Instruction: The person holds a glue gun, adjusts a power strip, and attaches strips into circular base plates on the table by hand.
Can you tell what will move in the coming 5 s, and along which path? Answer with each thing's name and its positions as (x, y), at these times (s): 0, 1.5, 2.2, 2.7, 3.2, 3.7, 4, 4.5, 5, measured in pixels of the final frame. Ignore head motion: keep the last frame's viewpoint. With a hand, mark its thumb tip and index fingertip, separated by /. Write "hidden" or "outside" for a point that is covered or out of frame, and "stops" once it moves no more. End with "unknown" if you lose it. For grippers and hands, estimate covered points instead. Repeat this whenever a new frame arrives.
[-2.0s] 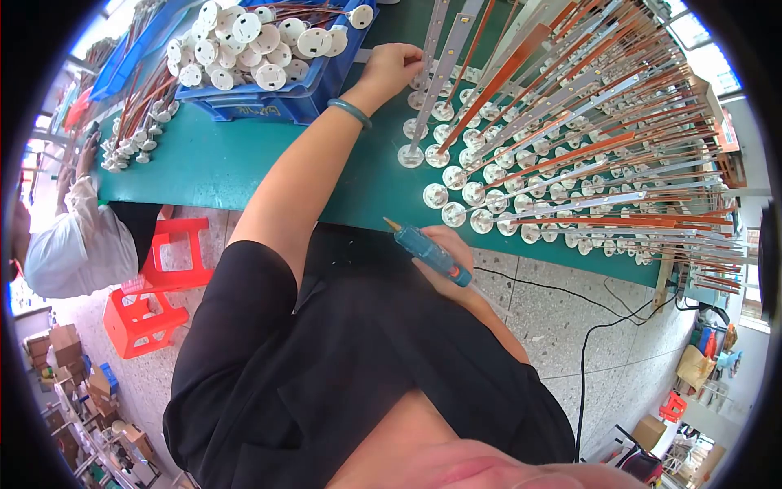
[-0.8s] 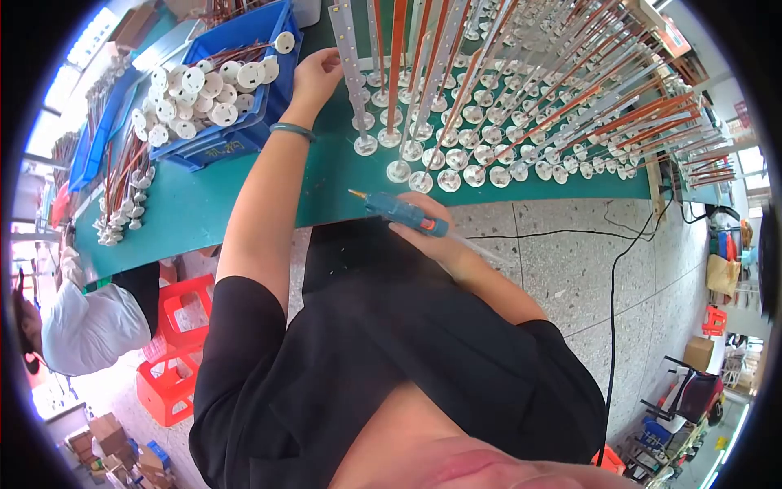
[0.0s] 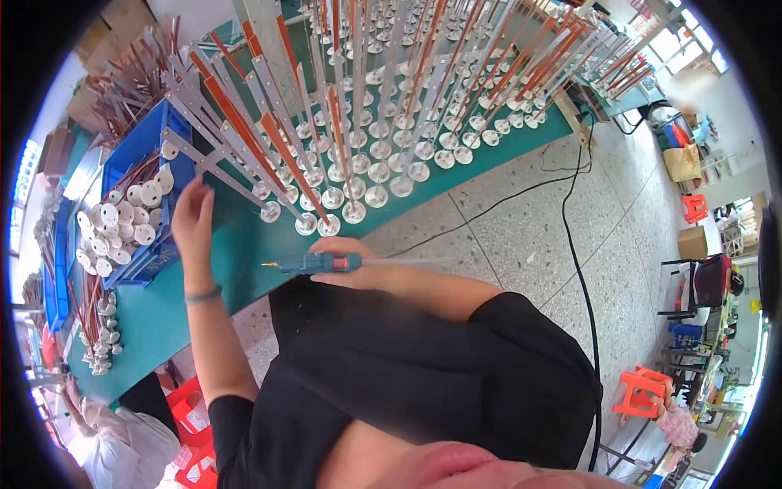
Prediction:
teal hot glue gun: (318, 263) (208, 310) (191, 338) (248, 344) (211, 282) (213, 267) stops
wooden board with power socket: (569, 114) (569, 114) (569, 114) (569, 114) (569, 114) (569, 114) (564, 114) (613, 116) (673, 239)
left hand: (208, 196)/(203, 183) (215, 366)/(220, 367) (208, 391)/(211, 390) (276, 346)/(278, 323) (249, 299)/(250, 284) (244, 286)/(246, 276) (243, 284)/(246, 275) (244, 284)/(246, 273) (247, 293)/(251, 281)
right hand: (315, 281)/(310, 263) (209, 329)/(202, 320) (197, 361)/(187, 341) (255, 371)/(243, 341) (501, 252)/(501, 248) (570, 142)/(594, 142) (562, 131)/(580, 129) (594, 141)/(603, 151) (603, 242)/(624, 241)

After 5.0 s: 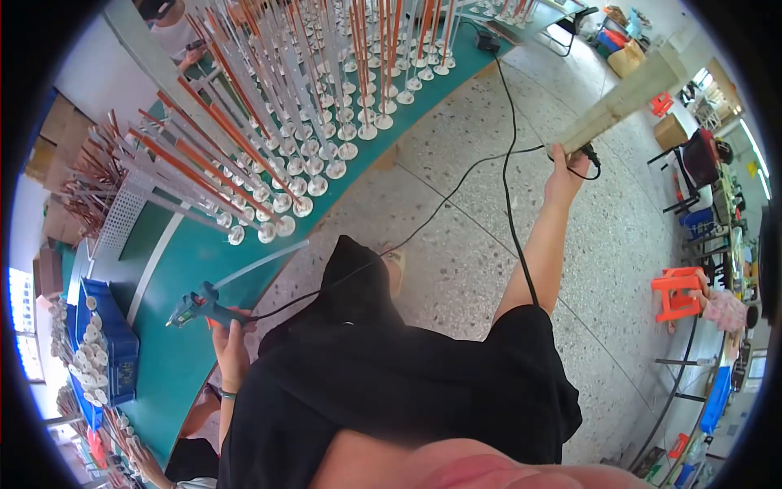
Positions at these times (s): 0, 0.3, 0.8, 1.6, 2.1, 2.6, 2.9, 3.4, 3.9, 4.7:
teal hot glue gun: (202, 308) (192, 327) (183, 334) (172, 332) (170, 309) (214, 303) stops
wooden board with power socket: (617, 104) (649, 156) (676, 205) (653, 162) (592, 152) (573, 121) (644, 168) (722, 260) (688, 145) (636, 45)
left hand: (233, 322)/(234, 310) (225, 334)/(225, 321) (217, 340)/(217, 326) (208, 334)/(209, 323) (194, 318)/(200, 319) (201, 327)/(193, 348) (337, 258)/(331, 263) (579, 168)/(581, 165) (587, 104)/(586, 103) (614, 145)/(609, 140)
right hand: (552, 144)/(575, 135) (568, 180)/(589, 170) (583, 184)/(606, 179) (597, 173)/(613, 175) (549, 185)/(567, 183) (514, 157)/(531, 158) (565, 178)/(582, 183) (677, 243)/(686, 252) (648, 163)/(653, 168) (627, 108)/(622, 100)

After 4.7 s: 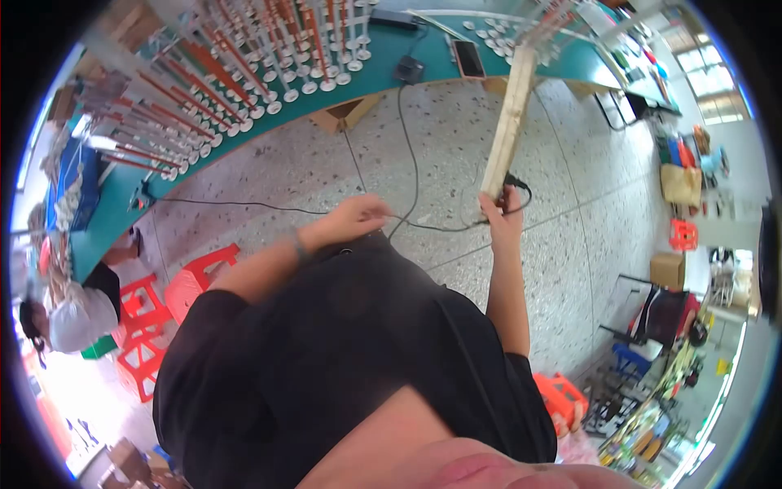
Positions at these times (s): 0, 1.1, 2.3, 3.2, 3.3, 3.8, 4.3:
teal hot glue gun: (142, 197) (142, 197) (142, 197) (137, 198) (134, 202) (115, 236) (123, 212)
wooden board with power socket: (508, 122) (429, 47) hidden hidden hidden hidden hidden
left hand: (381, 225)/(388, 216) (271, 240)/(268, 234) (166, 279)/(167, 280) (172, 287)/(180, 292) (172, 287)/(179, 291) (149, 275)/(150, 274) (72, 213)/(72, 210)
right hand: (480, 198)/(494, 186) (425, 69)/(433, 71) (135, 216)/(136, 207) (137, 212)/(139, 197) (134, 216)/(137, 201) (119, 242)/(118, 226) (123, 225)/(122, 214)

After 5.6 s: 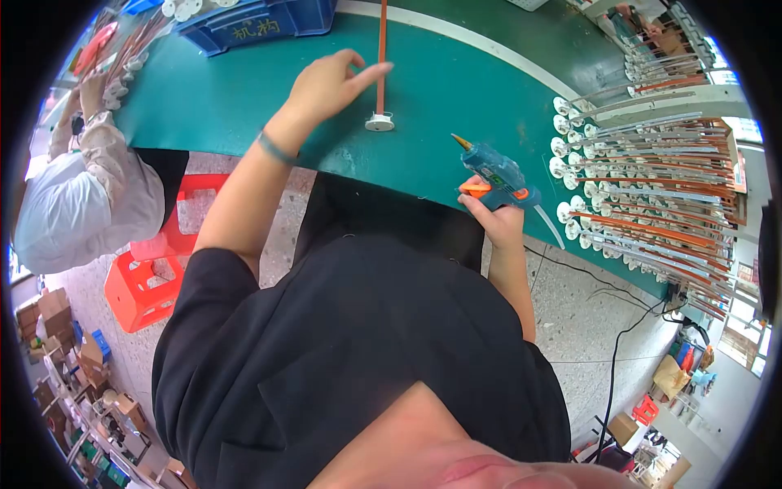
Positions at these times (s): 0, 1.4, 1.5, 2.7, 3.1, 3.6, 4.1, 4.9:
teal hot glue gun: (497, 175) (458, 125) (458, 126) (462, 133) (458, 128) (463, 130) (487, 133) (490, 135)
orange-backed LED strip on round white base: (382, 61) (447, 48) (447, 49) (437, 53) (431, 52) (433, 50) outside (386, 15)
left hand: (384, 88)/(361, 70) (428, 87)/(428, 78) (429, 87)/(429, 78) (423, 87)/(435, 76) (420, 85)/(430, 75) (421, 88)/(430, 78) (382, 6)/outside outside
right hand: (464, 197)/(472, 182) (450, 153)/(457, 145) (449, 155)/(458, 145) (452, 157)/(454, 149) (447, 153)/(451, 152) (452, 149)/(453, 146) (473, 155)/(473, 140) (474, 158)/(473, 144)

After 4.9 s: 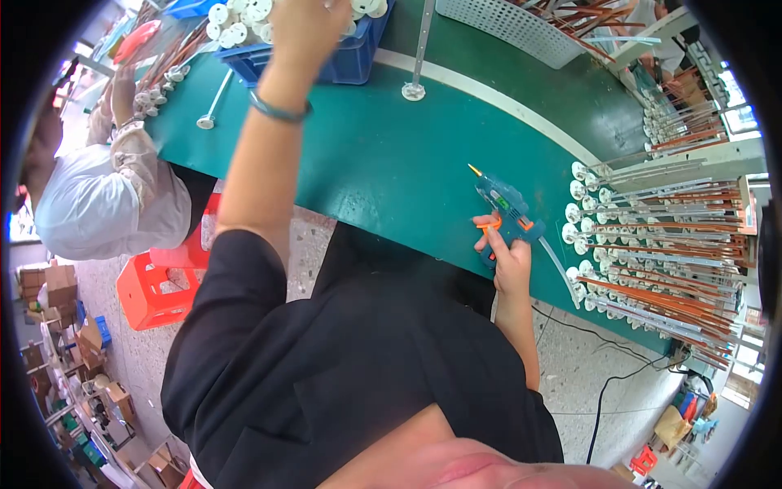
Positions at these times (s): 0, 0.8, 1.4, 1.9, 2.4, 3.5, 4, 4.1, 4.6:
teal hot glue gun: (507, 209) (509, 209) (508, 208) (495, 217) (470, 204) (483, 213) (469, 200) stops
orange-backed LED strip on round white base: hidden (257, 8) (219, 32) (433, 116) (459, 121) (434, 119) (456, 122) (450, 122) (447, 121)
left hand: outside (241, 12)/outside (276, 60)/(272, 56) (430, 164)/(432, 162) (435, 168)/(435, 163) (428, 165)/(441, 161) stops
right hand: (490, 227)/(491, 213) (492, 230)/(494, 213) (491, 230)/(493, 212) (481, 237)/(481, 225) (460, 224)/(469, 220) (468, 231)/(470, 226) (460, 222)/(464, 214) stops

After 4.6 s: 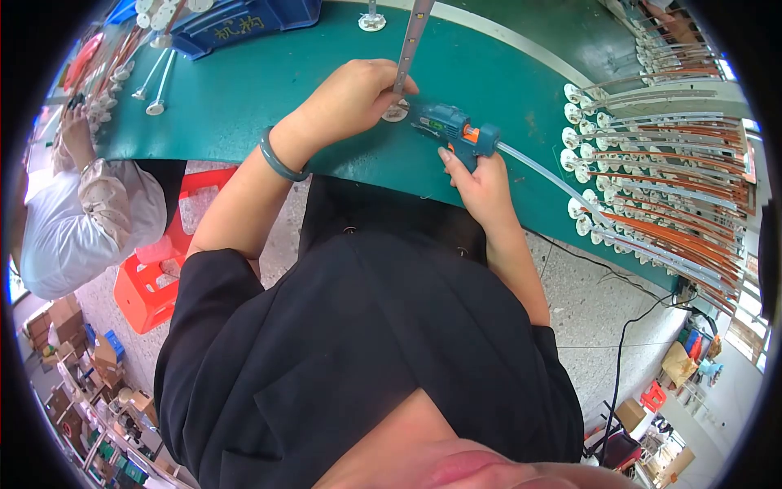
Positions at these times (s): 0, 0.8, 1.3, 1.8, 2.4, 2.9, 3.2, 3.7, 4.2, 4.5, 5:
teal hot glue gun: (453, 131) (485, 137) (487, 139) (490, 142) (513, 143) (514, 145) (513, 147) (510, 144) stops
orange-backed LED strip on round white base: (412, 43) outside outside (461, 55) outside outside outside outside stops
orange-backed LED strip on round white base: hidden hidden hidden hidden hidden hidden hidden hidden (181, 7) outside (270, 10)
left hand: (396, 93)/(412, 86) (339, 20)/(343, 7) (328, 32)/(319, 9) (376, 38)/(374, 29) (429, 18)/(427, 13) (428, 2)/outside (427, 4)/outside outside unknown
right hand: (444, 155)/(449, 139) (471, 160)/(473, 146) (472, 162)/(474, 148) (474, 163)/(474, 149) (493, 169)/(491, 153) (491, 171)/(491, 154) (492, 170)/(490, 155) (488, 170)/(489, 150) stops

